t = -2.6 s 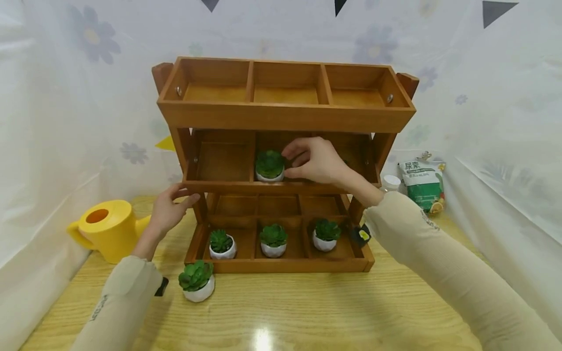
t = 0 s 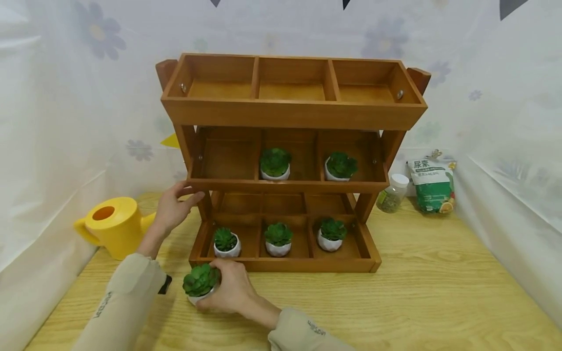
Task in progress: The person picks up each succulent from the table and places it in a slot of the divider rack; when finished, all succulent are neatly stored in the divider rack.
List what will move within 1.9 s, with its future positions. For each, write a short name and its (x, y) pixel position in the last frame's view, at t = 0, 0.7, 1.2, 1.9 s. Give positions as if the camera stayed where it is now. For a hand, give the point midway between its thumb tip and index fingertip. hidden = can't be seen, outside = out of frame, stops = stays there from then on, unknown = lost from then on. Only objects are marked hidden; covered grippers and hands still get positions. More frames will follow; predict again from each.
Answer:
green succulent in white pot: (202, 285) (216, 259) (220, 195) (217, 155)
right hand: (202, 287) (221, 254) (227, 190) (222, 148)

